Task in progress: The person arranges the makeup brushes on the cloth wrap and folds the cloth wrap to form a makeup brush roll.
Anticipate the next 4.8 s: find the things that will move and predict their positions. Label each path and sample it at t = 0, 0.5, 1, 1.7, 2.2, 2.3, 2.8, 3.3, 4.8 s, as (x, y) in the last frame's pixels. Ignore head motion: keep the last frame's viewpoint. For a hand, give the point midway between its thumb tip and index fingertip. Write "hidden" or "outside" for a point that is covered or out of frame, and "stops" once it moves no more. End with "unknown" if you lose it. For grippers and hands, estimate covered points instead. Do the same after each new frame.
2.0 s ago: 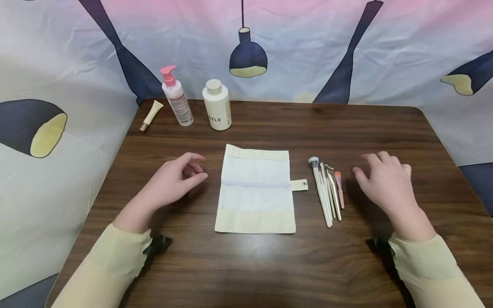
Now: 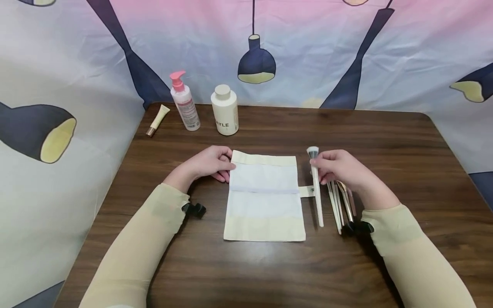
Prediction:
large white brush with grey bristles: (317, 187) (284, 170) (255, 162) (247, 153) (243, 169) (243, 171) (242, 182) (241, 191) (242, 191)
right hand: (308, 166) (279, 148) (249, 145) (243, 137) (239, 151) (238, 154) (236, 165) (234, 172) (329, 170)

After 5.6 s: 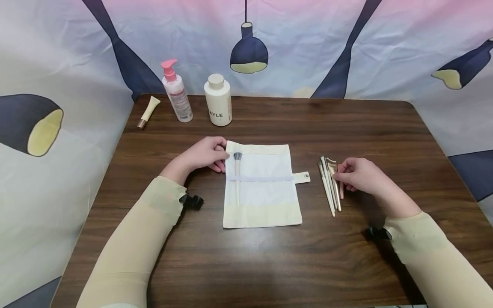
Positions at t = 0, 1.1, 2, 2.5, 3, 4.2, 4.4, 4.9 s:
gold contour brush: (335, 185) (332, 181) (322, 169) (303, 157) (275, 151) (251, 161) (251, 165) (251, 175)
right hand: (332, 176) (326, 174) (321, 165) (300, 151) (272, 145) (247, 149) (247, 152) (247, 159)

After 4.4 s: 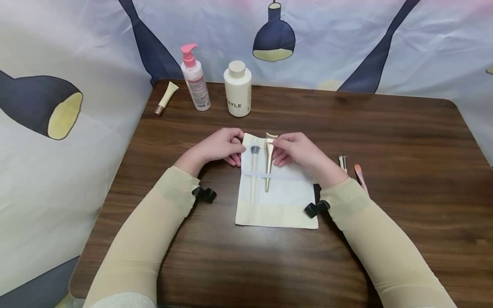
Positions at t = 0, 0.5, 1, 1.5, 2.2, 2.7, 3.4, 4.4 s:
gold contour brush: (269, 162) (268, 172) (268, 176) stops
small pink brush: (361, 180) (361, 180) (361, 180) (361, 180) (361, 180) (372, 189) (371, 186) (341, 161)
right hand: (265, 147) (265, 155) (265, 158) (271, 160) (331, 151) (359, 172) (356, 176) (329, 150)

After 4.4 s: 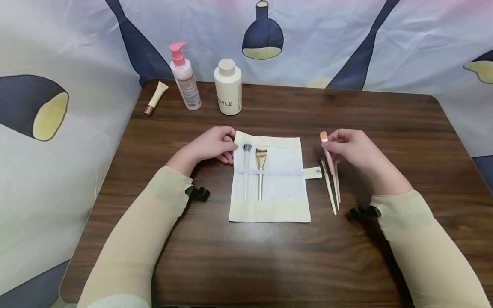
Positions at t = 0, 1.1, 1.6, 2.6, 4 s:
small pink brush: (329, 153) (274, 150) (273, 158) (274, 173) (273, 175)
right hand: (319, 146) (269, 142) (267, 147) (269, 164) (284, 153)

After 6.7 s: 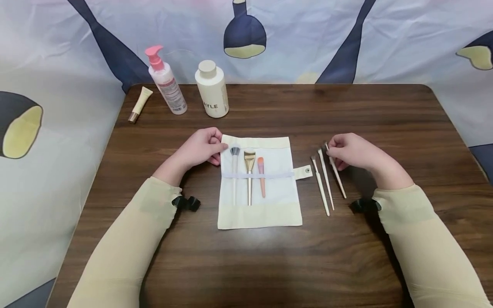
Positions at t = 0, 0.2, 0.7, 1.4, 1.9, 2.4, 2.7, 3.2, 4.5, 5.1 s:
thin beige brush with dark tip: (336, 171) (331, 164) (297, 151) (271, 154) (271, 167) (271, 172) (272, 175) stops
thin white brush: (327, 179) (327, 179) (327, 179) hidden hidden hidden hidden hidden (330, 176) (324, 169)
right hand: (323, 155) (321, 144) (293, 133) (266, 136) (264, 150) (264, 155) (267, 160) (274, 151) (317, 157) (315, 148)

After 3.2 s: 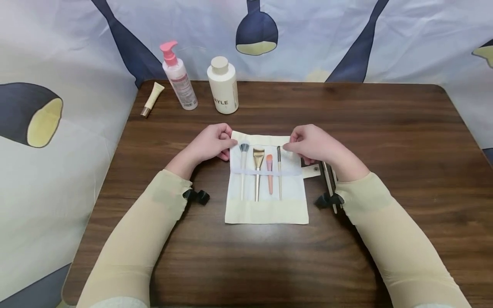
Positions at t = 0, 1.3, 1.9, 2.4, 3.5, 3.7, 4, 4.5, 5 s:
thin white brush: hidden (339, 174) (333, 167) (328, 159) (291, 143) (289, 147) (288, 157) (288, 169) (287, 173)
right hand: (283, 148) (326, 155) (324, 146) (321, 137) (290, 124) (286, 129) (283, 136) (281, 149) (282, 154)

